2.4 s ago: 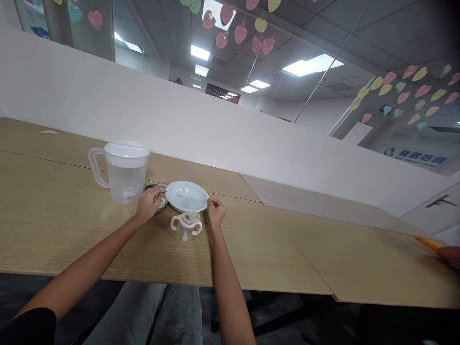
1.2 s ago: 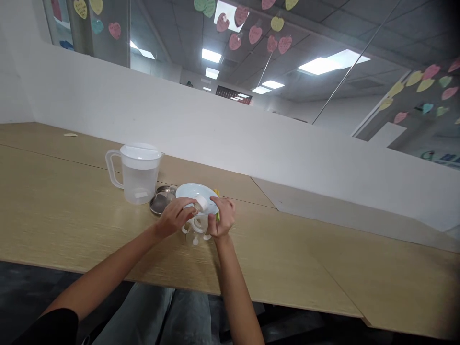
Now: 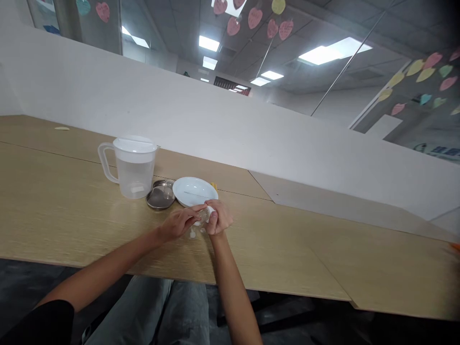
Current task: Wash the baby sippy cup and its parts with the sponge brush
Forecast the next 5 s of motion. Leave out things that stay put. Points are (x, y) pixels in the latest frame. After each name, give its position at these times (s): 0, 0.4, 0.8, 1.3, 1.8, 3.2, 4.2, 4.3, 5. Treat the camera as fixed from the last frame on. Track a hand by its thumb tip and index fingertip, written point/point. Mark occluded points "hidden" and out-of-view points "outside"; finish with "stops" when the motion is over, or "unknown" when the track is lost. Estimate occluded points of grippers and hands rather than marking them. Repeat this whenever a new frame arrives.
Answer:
clear sippy cup with white handles: (195, 230) (195, 230) (196, 223) (194, 223) (192, 220) (191, 218) stops
white screw collar ring: (209, 213) (215, 203) (202, 203) (195, 212) (194, 209) stops
clear silicone nipple with straw: (203, 215) (215, 204) (204, 198) (200, 201) (196, 204) stops
left hand: (196, 220)/(199, 219) (194, 215)/(197, 200) (201, 226)/(195, 196) (199, 224)/(192, 195) (197, 220)/(188, 203) (196, 217)/(191, 201) (189, 210)/(186, 193) (176, 195)/(177, 185) (170, 196)/(172, 185)
right hand: (214, 214)/(204, 205) (224, 203)/(216, 196) (205, 194)/(203, 194) (196, 204)/(193, 204) (208, 198)/(199, 203) (196, 209)/(198, 187) (188, 211)/(193, 191) (189, 212)/(193, 190) (198, 202)/(202, 187)

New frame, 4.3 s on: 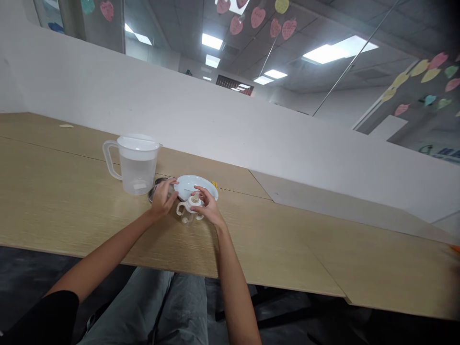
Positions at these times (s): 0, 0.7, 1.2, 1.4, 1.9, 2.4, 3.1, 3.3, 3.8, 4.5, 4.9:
clear dome cap: hidden hidden (169, 188) (173, 176) (199, 200) (197, 200) (197, 199) (198, 200) (198, 199) (199, 197) (224, 192)
left hand: (177, 192)/(178, 182) (171, 193)/(173, 182) (170, 190)/(170, 185) (175, 181)/(172, 173) (194, 205)/(199, 191) (195, 207)/(195, 194) (195, 206)/(195, 196) (195, 207)/(195, 196) (197, 215)/(194, 194) stops
right hand: (189, 208)/(194, 188) (199, 199)/(202, 185) (202, 196)/(202, 185) (216, 191)/(209, 186) (200, 205)/(203, 189) (200, 205)/(202, 190) (200, 205)/(202, 190) (200, 204)/(202, 190) (196, 204)/(202, 191) (196, 200)/(201, 189) (216, 196)/(233, 189)

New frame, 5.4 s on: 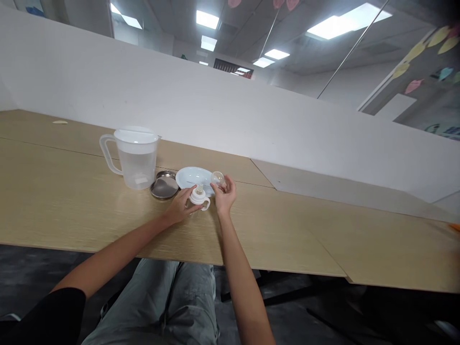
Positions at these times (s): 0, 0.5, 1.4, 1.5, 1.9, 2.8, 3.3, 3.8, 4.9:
white screw collar ring: (198, 195) (198, 195) (199, 196) (199, 196) (200, 197) (199, 196) (199, 195) (199, 195) (207, 187)
clear silicone nipple with straw: (201, 188) (200, 189) (200, 190) (200, 190) (201, 191) (201, 189) (200, 189) (200, 190) (209, 183)
clear dome cap: (218, 179) (213, 178) (211, 183) (211, 183) (209, 185) hidden hidden hidden hidden
right hand: (213, 182)/(226, 175) (213, 184)/(220, 176) (208, 186)/(215, 175) (208, 186)/(215, 175) (208, 186)/(211, 178) (193, 195)/(200, 192) (197, 198)/(199, 190) (198, 195)/(198, 185) (206, 192)/(206, 181)

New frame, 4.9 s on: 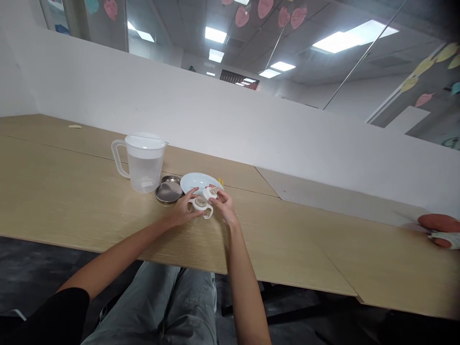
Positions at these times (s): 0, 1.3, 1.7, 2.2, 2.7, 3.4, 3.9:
white screw collar ring: (211, 193) (233, 188) (215, 191) (214, 192) (217, 193) (218, 192) (211, 195)
clear silicone nipple with straw: (213, 189) (241, 188) (217, 187) (215, 190) (217, 192) hidden hidden
right hand: (209, 198)/(210, 187) (233, 189)/(234, 186) (211, 192)/(214, 187) (209, 194)/(215, 190) (212, 195)/(218, 194) (214, 194)/(221, 184) (208, 195)/(211, 192)

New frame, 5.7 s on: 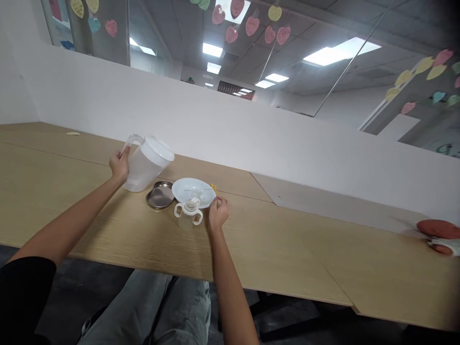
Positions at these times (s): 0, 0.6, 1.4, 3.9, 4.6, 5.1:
translucent pitcher with white lid: (147, 164) (168, 171) (172, 170) (137, 166) stops
left hand: (128, 145)/(125, 159) (171, 150)/(163, 155) (180, 151)/(172, 153) (107, 158)/(99, 160) (193, 187)/(196, 189) (195, 200)/(199, 198)
right hand: (217, 199)/(216, 197) (215, 209)/(218, 204) (215, 210)/(217, 204) (214, 208)/(212, 209) (220, 197)/(216, 194) unknown

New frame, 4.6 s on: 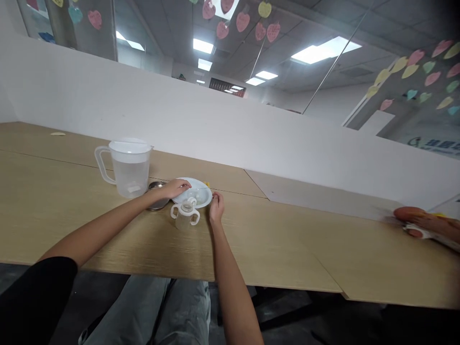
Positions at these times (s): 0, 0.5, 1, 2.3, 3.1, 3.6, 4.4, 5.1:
clear silicone nipple with straw: hidden hidden hidden (195, 180) (192, 156) (192, 157) (197, 168) (195, 159)
yellow sponge brush: (208, 185) (208, 185) (208, 185) (208, 185) (208, 185) (208, 185) (208, 165) (188, 177)
left hand: (189, 187)/(192, 189) (192, 200)/(195, 198) (190, 199)/(189, 198) (193, 183)/(198, 182) (191, 161)/(194, 163) (191, 160)/(190, 162) (194, 169)/(195, 172) (193, 162)/(191, 159)

